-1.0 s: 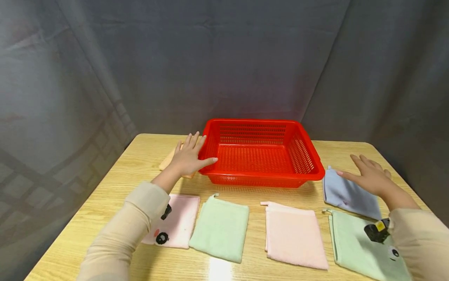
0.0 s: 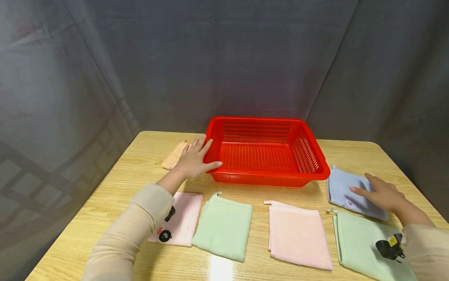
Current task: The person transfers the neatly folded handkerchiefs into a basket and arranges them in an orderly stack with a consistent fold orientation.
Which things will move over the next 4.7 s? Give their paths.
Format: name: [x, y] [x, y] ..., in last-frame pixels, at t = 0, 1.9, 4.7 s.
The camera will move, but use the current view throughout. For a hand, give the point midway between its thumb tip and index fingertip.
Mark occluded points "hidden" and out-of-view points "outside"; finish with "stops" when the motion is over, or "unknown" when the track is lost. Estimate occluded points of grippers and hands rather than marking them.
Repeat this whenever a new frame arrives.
right hand: [366, 182] [378, 191] unknown

